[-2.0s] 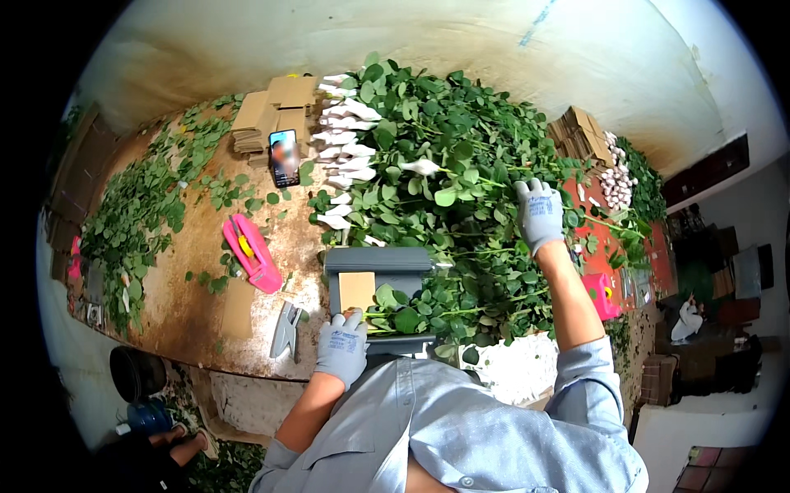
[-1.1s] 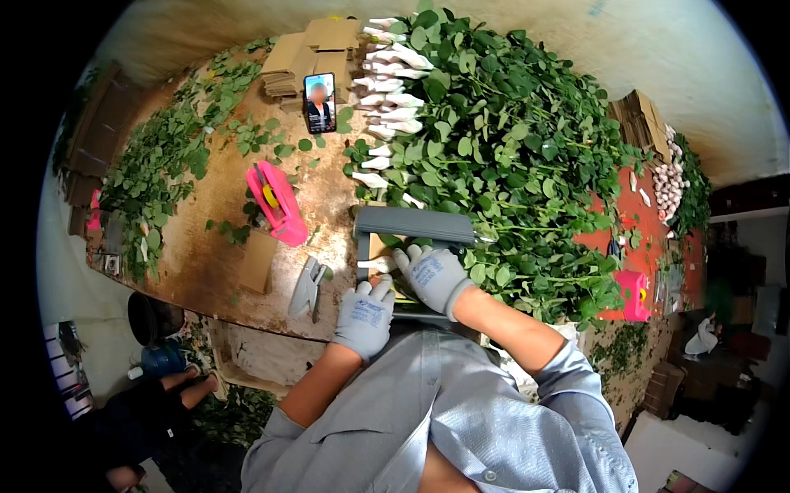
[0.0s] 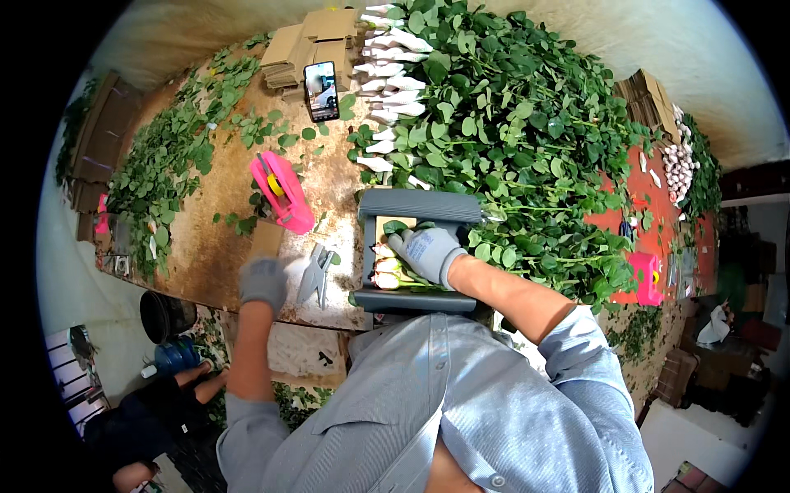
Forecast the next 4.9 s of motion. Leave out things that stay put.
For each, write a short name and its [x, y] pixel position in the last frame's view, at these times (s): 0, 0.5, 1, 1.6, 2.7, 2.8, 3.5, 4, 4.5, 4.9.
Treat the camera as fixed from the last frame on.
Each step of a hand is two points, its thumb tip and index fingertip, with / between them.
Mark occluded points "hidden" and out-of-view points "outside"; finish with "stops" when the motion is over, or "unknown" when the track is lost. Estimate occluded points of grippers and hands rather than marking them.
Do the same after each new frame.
long-stemmed leafy rose: hidden hidden hidden hidden [493, 180] [494, 176] [508, 149] [504, 240] [477, 237] [471, 239]
white rosebud sleeve: [375, 164] [375, 164] [375, 164] [375, 164] [380, 170] [381, 169] [389, 156] [379, 249] [361, 222] [363, 224]
left hand: [286, 279]/[279, 276] [388, 308]/[387, 277] [393, 311]/[395, 282] [392, 303]/[393, 262] [393, 304]/[392, 266] [393, 303]/[393, 266] [395, 296]/[395, 260] [396, 296]/[394, 263] [391, 301]/[391, 260] [388, 304]/[392, 260]
right hand: [410, 255]/[400, 242] [406, 265]/[399, 243] [406, 261]/[401, 244] [419, 259]/[418, 238] [488, 187]/[485, 177] [491, 186]/[489, 180] [504, 156]/[500, 147] [518, 244]/[515, 233] [487, 255]/[481, 236] [475, 246]/[471, 232]

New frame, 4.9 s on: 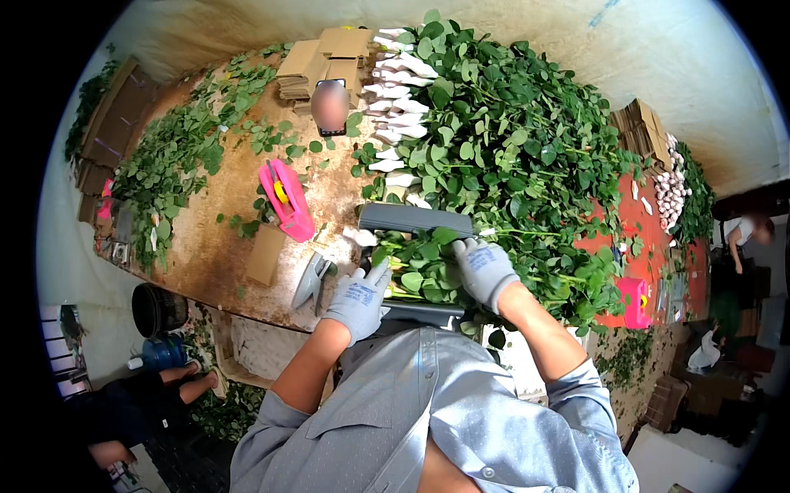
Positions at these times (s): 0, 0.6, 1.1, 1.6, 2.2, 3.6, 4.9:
white rosebud sleeve: [360, 237] [379, 239] [386, 239] [377, 242] [378, 245] hidden hidden
white rosebud sleeve: hidden hidden hidden hidden hidden [395, 182] [346, 220]
left hand: [380, 315]/[386, 273] [376, 311]/[385, 273] [378, 311]/[385, 273] [380, 314]/[384, 274] [367, 250]/[370, 237] [370, 289]/[384, 267] [372, 285]/[385, 262]
right hand: [466, 263]/[463, 250] [477, 289]/[478, 268] [462, 278]/[461, 265] [399, 257]/[394, 241] [401, 252]/[396, 240] [469, 194]/[469, 185] [486, 211]/[482, 192]

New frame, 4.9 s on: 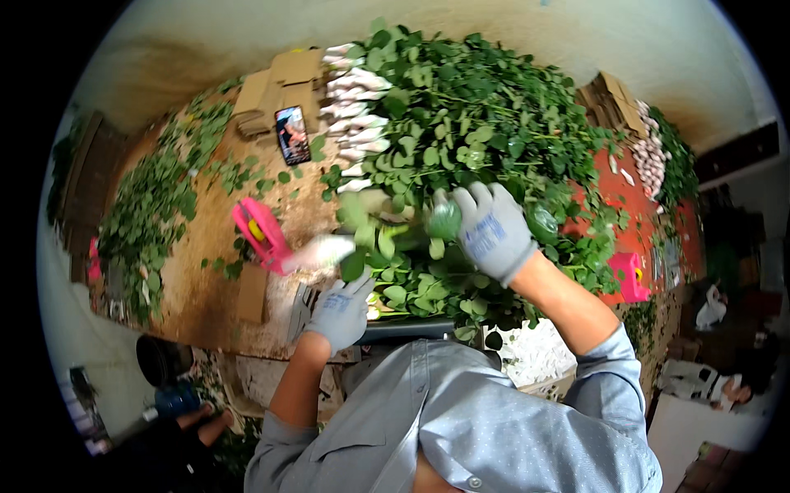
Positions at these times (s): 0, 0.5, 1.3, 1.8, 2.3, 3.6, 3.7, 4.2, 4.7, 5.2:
long-stemmed leafy rose: [447, 227] [547, 182] [460, 253] [456, 253] [451, 254] stops
white rosebud sleeve: [320, 253] [471, 165] [370, 259] [362, 256] [360, 261] [364, 253] [363, 253] [348, 260] [352, 255] [353, 253]
left hand: [360, 308]/[369, 284] [369, 305]/[376, 284] [369, 303]/[376, 282] [367, 305]/[373, 289] [368, 308]/[373, 293] [372, 305]/[372, 295] [372, 305]/[373, 294] [370, 303]/[370, 300] [369, 306]/[373, 293] [367, 301]/[373, 286]
right hand: [457, 218]/[450, 199] [551, 200]/[548, 191] [470, 264]/[468, 252] [386, 265]/[385, 255] [385, 267]/[386, 257] [384, 264]/[377, 248] [382, 264]/[377, 250] [369, 267]/[369, 255] [373, 267]/[372, 251] [377, 264]/[372, 250]

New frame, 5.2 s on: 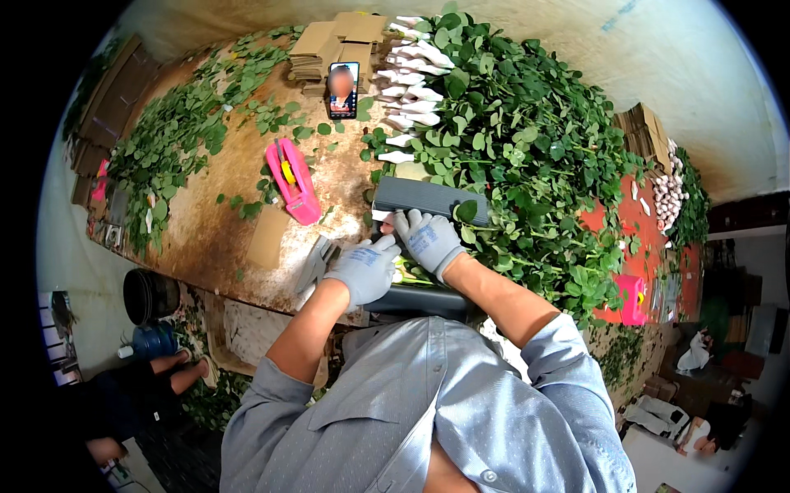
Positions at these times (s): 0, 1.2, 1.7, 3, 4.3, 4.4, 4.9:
white rosebud sleeve: [383, 216] [383, 220] [317, 222] [321, 231] stops
left hand: [387, 266]/[396, 252] [380, 217]/[378, 224] [321, 218]/[315, 221] [392, 269]/[397, 252] [394, 266]/[399, 238] stops
right hand: [405, 231]/[403, 216] [409, 231]/[413, 223] [406, 230]/[410, 221] [411, 237]/[404, 217] [495, 248]/[505, 235] [495, 249]/[504, 238] [490, 253]/[496, 250]

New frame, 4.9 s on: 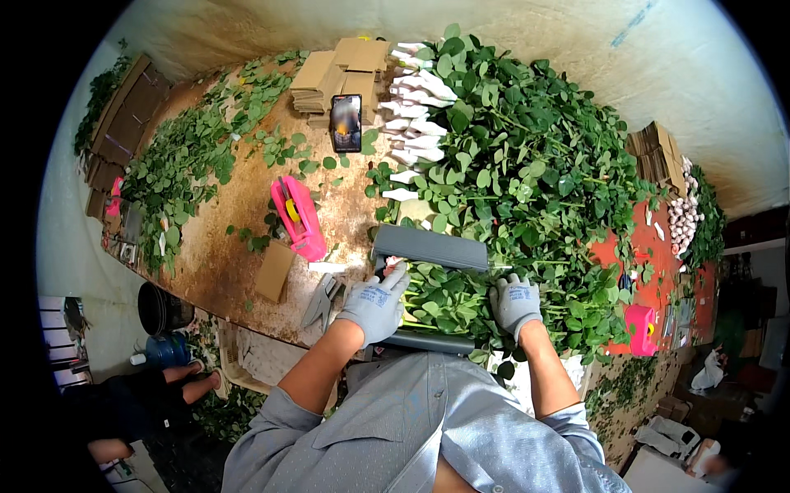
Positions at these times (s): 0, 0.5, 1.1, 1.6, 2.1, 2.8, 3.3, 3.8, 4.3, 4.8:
dark gray corrugated wrapping sheet: [428, 271] [428, 271] [428, 285] [427, 286] [429, 284] [420, 280] [417, 276] [418, 291] [425, 288] [425, 288]
left hand: [399, 307]/[403, 278] [402, 306]/[404, 275] [410, 317]/[407, 291] [408, 332]/[409, 308] [413, 323]/[411, 312] [400, 321]/[398, 308] [393, 316]/[394, 307] [395, 325]/[376, 286] [381, 344]/[373, 331] [383, 358]/[364, 333]
right hand: [495, 291]/[502, 287] [479, 283]/[491, 259] [426, 294]/[427, 267] [423, 300]/[424, 272] [426, 299]/[430, 274] [412, 300]/[416, 283] [405, 301]/[408, 285] [431, 308]/[430, 296] [444, 335]/[445, 318] [422, 285]/[421, 271]

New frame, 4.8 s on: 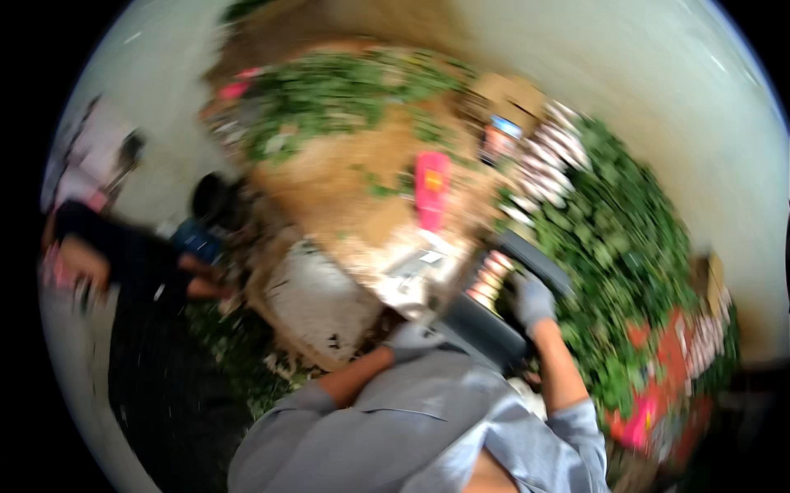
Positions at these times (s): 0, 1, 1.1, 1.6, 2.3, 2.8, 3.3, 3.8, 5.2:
right hand: [506, 291]/[509, 281] [496, 275]/[497, 256] [496, 275]/[498, 254] [495, 277]/[498, 256] [500, 280]/[500, 260] [498, 277]/[499, 256] [500, 278]/[500, 256] [500, 279]/[499, 257] [506, 268]/[505, 246]

